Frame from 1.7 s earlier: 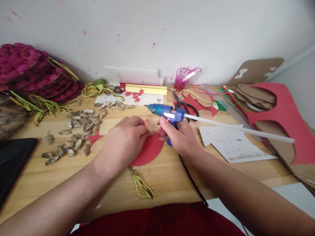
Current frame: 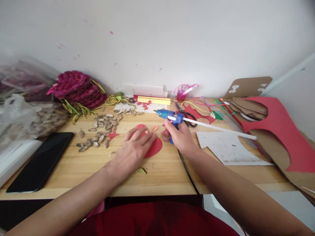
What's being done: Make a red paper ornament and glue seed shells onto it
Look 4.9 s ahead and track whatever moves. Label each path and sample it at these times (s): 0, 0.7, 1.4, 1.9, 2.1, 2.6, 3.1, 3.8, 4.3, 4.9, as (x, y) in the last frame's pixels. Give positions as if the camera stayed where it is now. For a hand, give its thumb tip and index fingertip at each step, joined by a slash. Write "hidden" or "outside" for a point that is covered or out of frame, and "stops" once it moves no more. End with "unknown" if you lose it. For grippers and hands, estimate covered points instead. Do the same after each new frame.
red paper ornament with tassel: (148, 142) (148, 142) (148, 143) (148, 143) (148, 143) (147, 143) (147, 143) (145, 149) stops
left hand: (147, 145)/(157, 137) (151, 145)/(156, 136) (151, 145)/(157, 136) (148, 143)/(154, 135) (150, 142)/(155, 134) (146, 144)/(154, 135) (147, 157)/(153, 131) (126, 128)/(123, 132) (104, 120)/(109, 121) (103, 123)/(109, 122)

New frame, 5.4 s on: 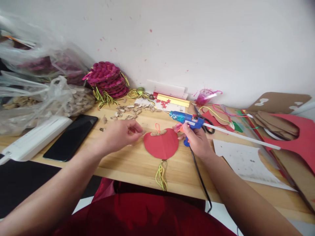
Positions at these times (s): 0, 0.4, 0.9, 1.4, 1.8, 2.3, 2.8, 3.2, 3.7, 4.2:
oblong tan seed shell: (143, 132) (149, 132) (149, 131) (149, 131) (148, 130) (145, 129) (146, 132) stops
left hand: (140, 133)/(140, 132) (142, 135)/(144, 135) (145, 134)/(145, 132) (146, 130)/(146, 130) (146, 130)/(148, 127) (146, 130)/(146, 126) (146, 134)/(146, 131) (134, 117)/(128, 124) (127, 107)/(128, 109) (130, 122)/(134, 119)

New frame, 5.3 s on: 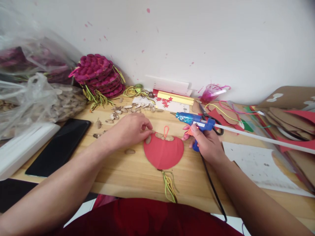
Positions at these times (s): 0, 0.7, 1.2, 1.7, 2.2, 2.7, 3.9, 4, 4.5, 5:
left hand: (150, 130)/(150, 130) (148, 130)/(151, 131) (148, 130)/(150, 133) (149, 144)/(151, 128) (151, 129)/(154, 129) (150, 133)/(154, 129) (152, 132)/(153, 132) (152, 131)/(152, 131) (152, 140)/(152, 126) (155, 129)/(148, 130)

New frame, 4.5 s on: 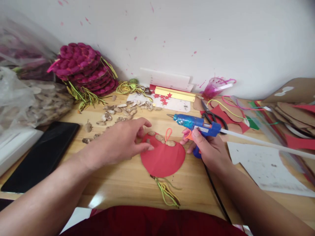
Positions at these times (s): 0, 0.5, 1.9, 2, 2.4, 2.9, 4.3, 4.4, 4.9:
left hand: (150, 143)/(150, 127) (153, 131)/(145, 132) (147, 134)/(150, 134) (147, 134)/(150, 134) (147, 131)/(148, 130) (149, 123)/(144, 130) (152, 132)/(153, 132) (152, 133)/(153, 133) (152, 132)/(152, 135)

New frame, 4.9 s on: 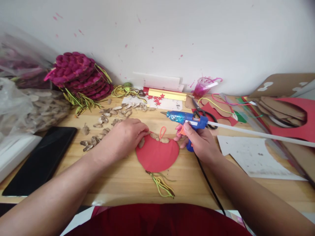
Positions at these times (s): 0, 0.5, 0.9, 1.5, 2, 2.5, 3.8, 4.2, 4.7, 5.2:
blue hot glue gun: (188, 120) (198, 122) (191, 131) (201, 129) (219, 122) (217, 124) (204, 134) stops
small tan seed shell: (149, 132) (148, 123) (149, 123) (158, 132) (175, 131) (169, 131) (158, 121) stops
left hand: (147, 131)/(147, 134) (149, 124)/(147, 124) (149, 125)/(148, 125) (159, 132)/(157, 130) (179, 133)/(169, 129) (171, 132)/(165, 128) (157, 122)/(155, 117) unknown
right hand: (183, 123)/(178, 132) (192, 125)/(181, 131) (185, 137)/(175, 141) (197, 137)/(179, 143) (219, 125)/(192, 134) (221, 128)/(195, 140) (198, 141)/(189, 151) (197, 141)/(186, 148) (198, 139)/(186, 147) (197, 138)/(188, 146)

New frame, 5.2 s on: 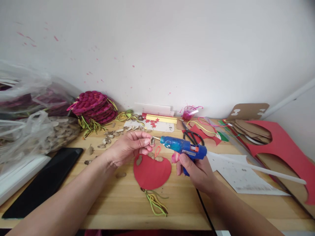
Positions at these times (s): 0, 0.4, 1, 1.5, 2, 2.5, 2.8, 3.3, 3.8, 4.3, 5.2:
blue hot glue gun: (185, 148) (185, 148) (184, 148) (184, 148) (183, 152) (182, 152) (183, 152) (183, 152) (184, 152) (184, 152) (184, 141)
small tan seed shell: (153, 142) (152, 141) (152, 140) (152, 140) (149, 136) (150, 137) (150, 137) (149, 137) stops
right hand: (180, 153)/(176, 161) (179, 153)/(177, 162) (179, 153)/(175, 161) (178, 153)/(175, 162) (176, 158)/(176, 170) (176, 159)/(177, 170) (176, 158)/(178, 170) (176, 158)/(178, 168) (176, 157)/(178, 169) (176, 157)/(178, 169) (178, 144)/(172, 150)

